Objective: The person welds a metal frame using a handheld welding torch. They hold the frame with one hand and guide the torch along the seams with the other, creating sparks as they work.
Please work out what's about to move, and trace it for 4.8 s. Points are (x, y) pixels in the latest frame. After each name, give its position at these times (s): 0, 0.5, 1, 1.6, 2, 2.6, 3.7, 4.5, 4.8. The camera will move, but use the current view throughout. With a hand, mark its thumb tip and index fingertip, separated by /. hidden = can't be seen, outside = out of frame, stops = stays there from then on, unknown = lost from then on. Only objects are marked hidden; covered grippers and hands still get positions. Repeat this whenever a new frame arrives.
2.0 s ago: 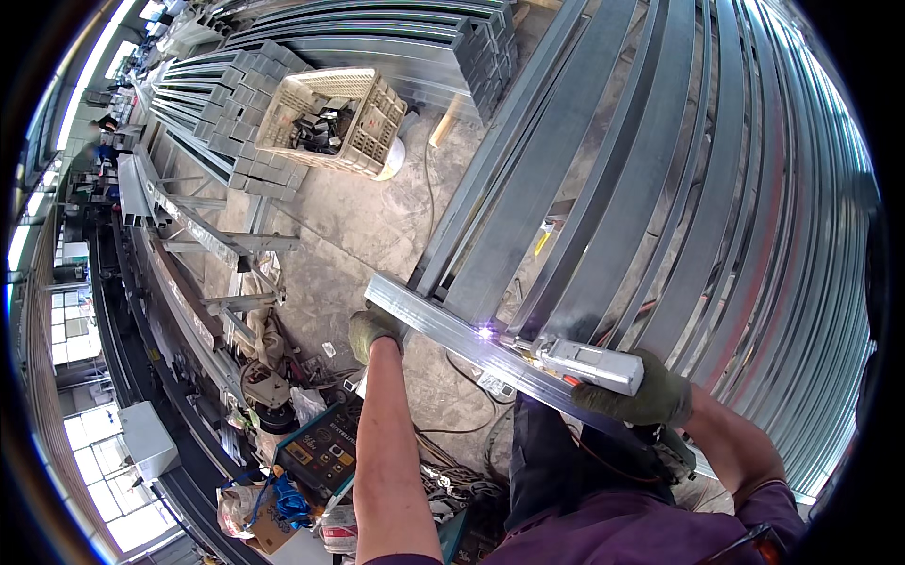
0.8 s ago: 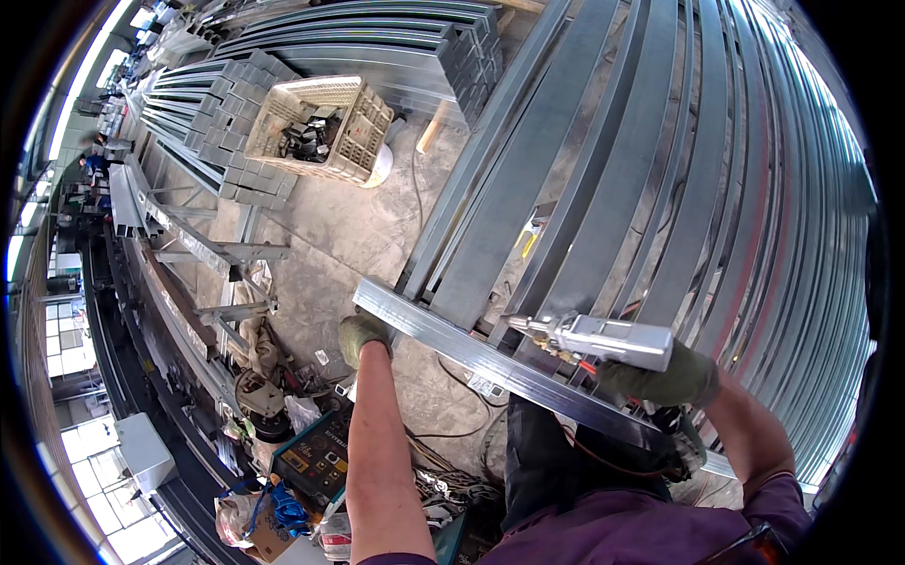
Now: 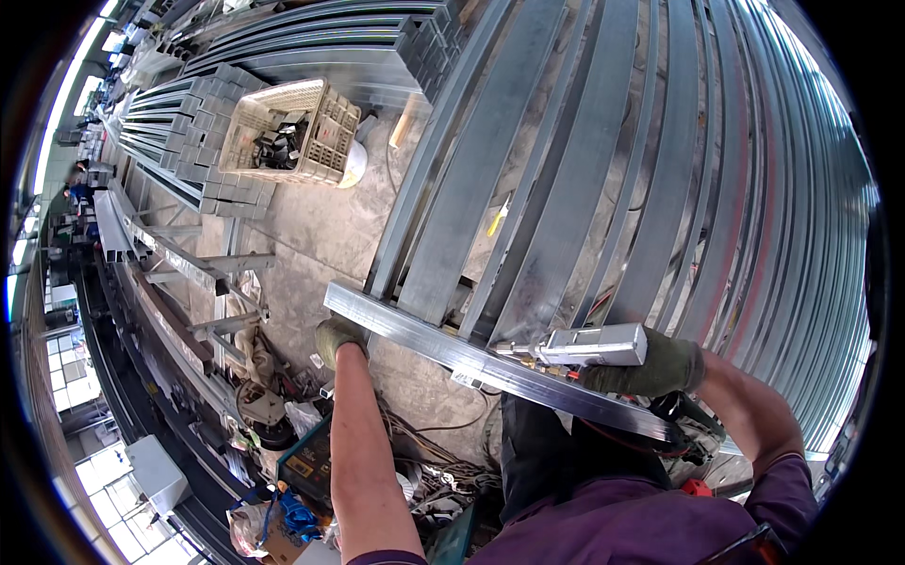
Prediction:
silver handheld welding torch: (593, 347) (589, 349) (590, 351) (594, 353) (599, 353) (602, 356) (609, 359) (614, 362) (617, 363)
right hand: (591, 388)/(576, 366) (586, 389)/(573, 362) (589, 390)/(575, 362) (591, 393)/(575, 360) (595, 394)/(578, 360) (598, 397)/(584, 368) (606, 401)/(591, 368) (611, 405)/(597, 368) (614, 407)/(600, 373)

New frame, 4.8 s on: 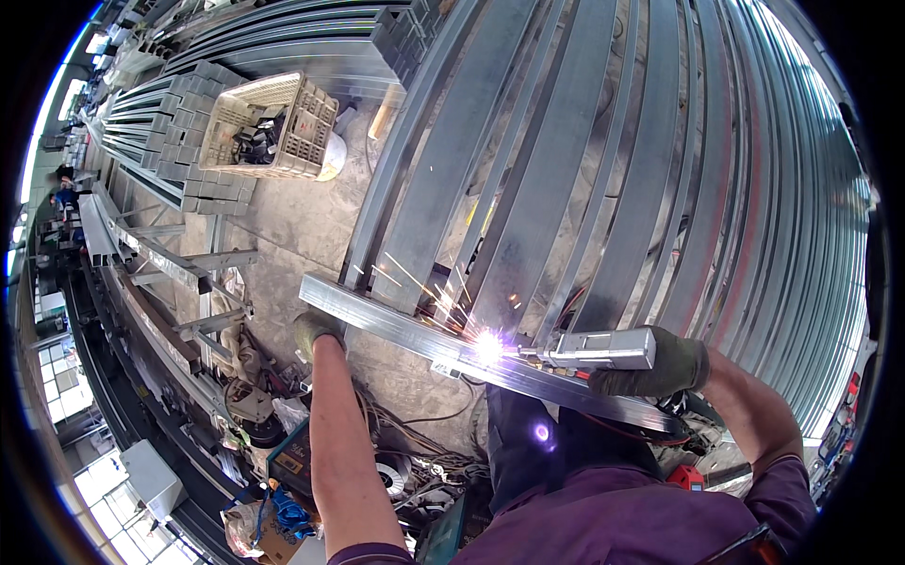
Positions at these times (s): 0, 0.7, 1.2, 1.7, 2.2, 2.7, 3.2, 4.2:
silver handheld welding torch: (601, 349) (605, 351) (608, 353) (611, 354) (614, 357) (610, 368) (608, 361) (629, 344)
left hand: (328, 319)/(321, 319) (320, 308)/(307, 303) (325, 313)/(317, 315) (326, 308)/(317, 313) (325, 304)/(315, 312) (321, 292)/(317, 304) (315, 294)/(323, 306) (379, 304)/(394, 307)
right hand: (600, 395)/(584, 360) (601, 392)/(586, 358) (606, 393)/(591, 359) (609, 396)/(594, 362) (613, 397)/(598, 364) (608, 412)/(600, 379) (604, 398)/(591, 364) (628, 379)/(610, 351)

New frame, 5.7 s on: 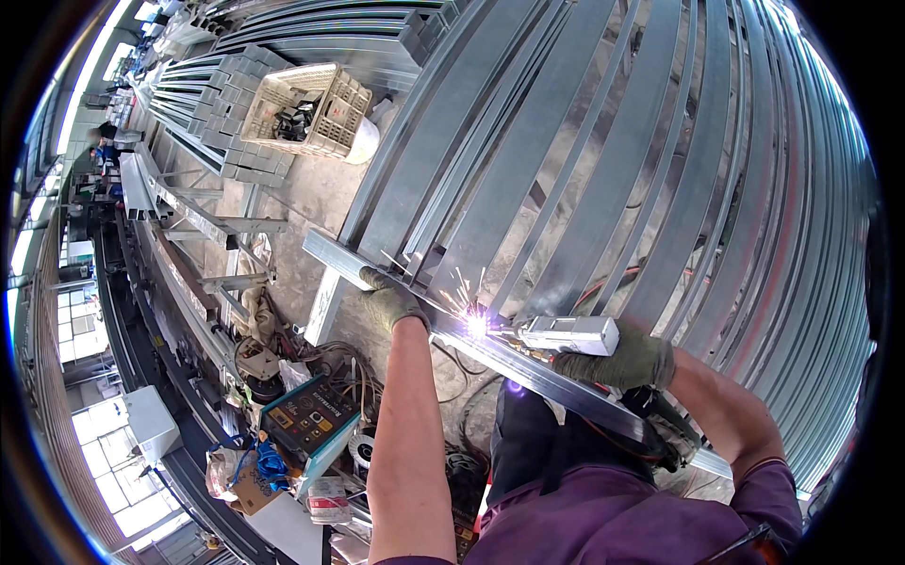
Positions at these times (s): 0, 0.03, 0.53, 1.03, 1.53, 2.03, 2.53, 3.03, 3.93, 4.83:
silver handheld welding torch: (567, 335) (567, 335) (570, 335) (573, 337) (575, 339) (598, 343) (591, 347) (590, 349) (595, 352) (601, 356)
right hand: (560, 371)/(551, 344) (561, 371)/(552, 344) (563, 372)/(553, 344) (567, 367)/(553, 345) (569, 372)/(559, 346) (591, 376)/(580, 353) (585, 382)/(573, 355) (583, 383)/(573, 358) (588, 387)/(575, 358) (595, 388)/(582, 359)

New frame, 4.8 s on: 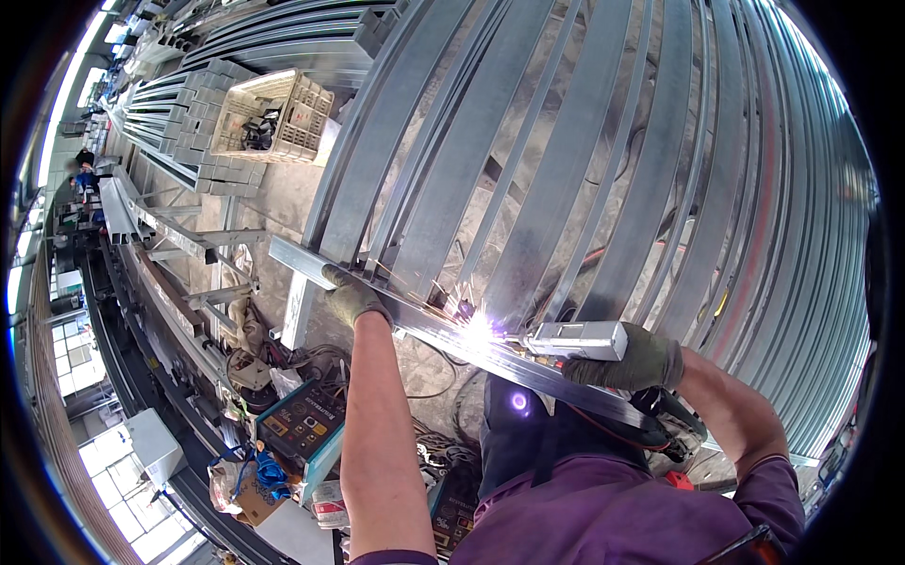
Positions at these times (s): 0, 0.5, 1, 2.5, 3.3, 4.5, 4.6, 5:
silver handheld welding torch: (577, 340) (579, 343) (583, 345) (593, 351) (596, 353) (602, 356) stops
right hand: (572, 375)/(558, 345) (574, 379)/(561, 349) (580, 379)/(566, 353) (587, 384)/(576, 357) (592, 388)/(581, 360) (598, 389)/(586, 365) stops

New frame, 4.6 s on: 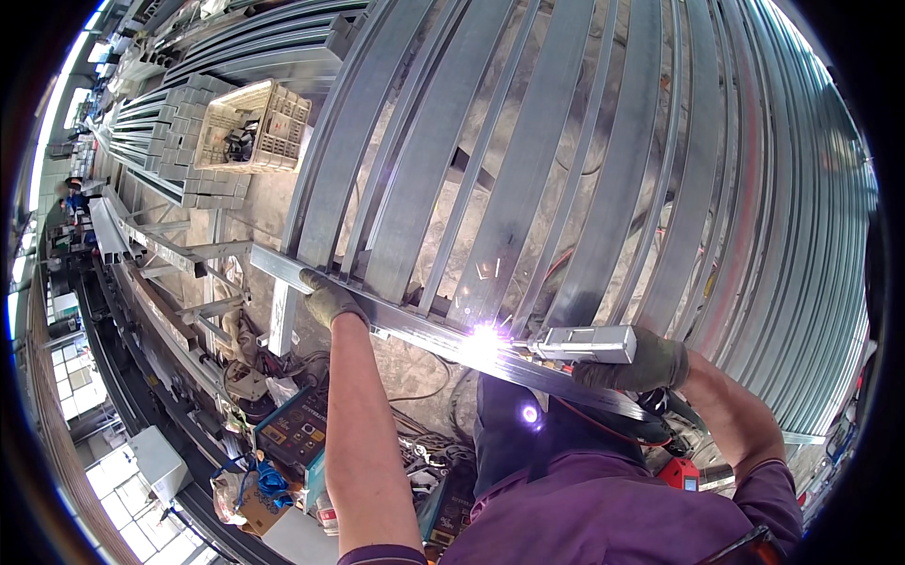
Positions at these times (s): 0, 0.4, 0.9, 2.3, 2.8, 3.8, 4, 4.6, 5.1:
silver handheld welding torch: (585, 345) (588, 348) (583, 357) (726, 370) (772, 390) (623, 327) (614, 326) (583, 339) (593, 335)
left hand: (303, 268)/(331, 273) (304, 269)/(328, 276) (309, 265)/(327, 283) (308, 267)/(329, 284) (315, 287)/(335, 284) (407, 333)/(422, 321) (412, 332)/(426, 322) (402, 343)/(399, 331) (414, 328)/(419, 317)
right hand: (582, 381)/(570, 356) (585, 381)/(573, 357) (580, 396)/(576, 370) (698, 385)/(672, 382) (757, 401)/(730, 406) (623, 366)/(606, 331) (611, 361)/(593, 333) (585, 378)/(568, 356) (595, 372)/(577, 351)

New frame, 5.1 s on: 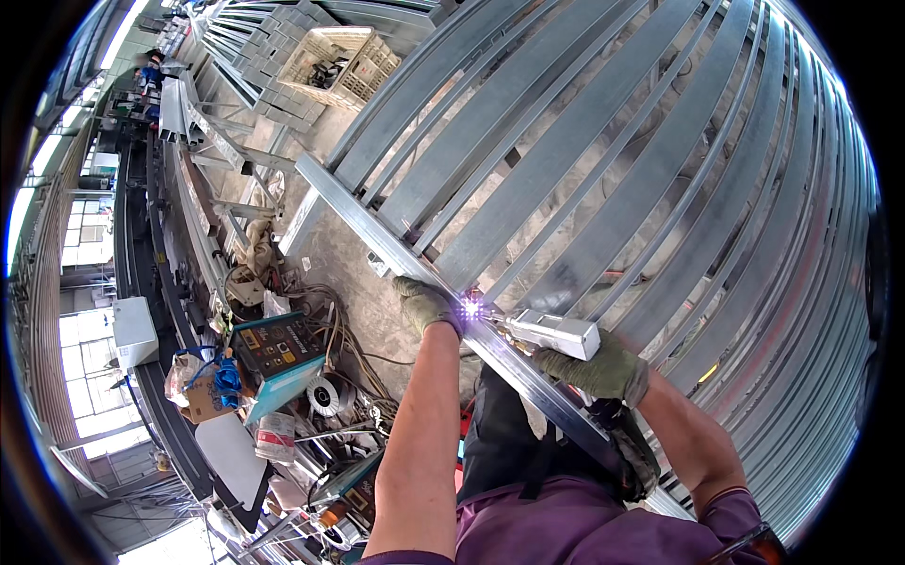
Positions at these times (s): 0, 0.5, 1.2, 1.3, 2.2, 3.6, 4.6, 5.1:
silver handheld welding torch: (553, 333) (554, 333) (556, 336) (553, 337) (575, 343) (566, 352) (577, 357) (581, 359)
left hand: (407, 279)/(417, 275) (430, 278)/(416, 270) (409, 272)/(402, 274) (405, 276)/(401, 272) (396, 272)/(413, 266) (399, 287)/(402, 266) (409, 281)/(402, 264) (423, 281)/(407, 268)
right hand: (539, 367)/(533, 344) (540, 369)/(537, 341) (541, 369)/(538, 346) (540, 370)/(536, 346) (561, 376)/(557, 350) (553, 385)/(550, 363) (562, 389)/(560, 363) (566, 390)/(563, 368)

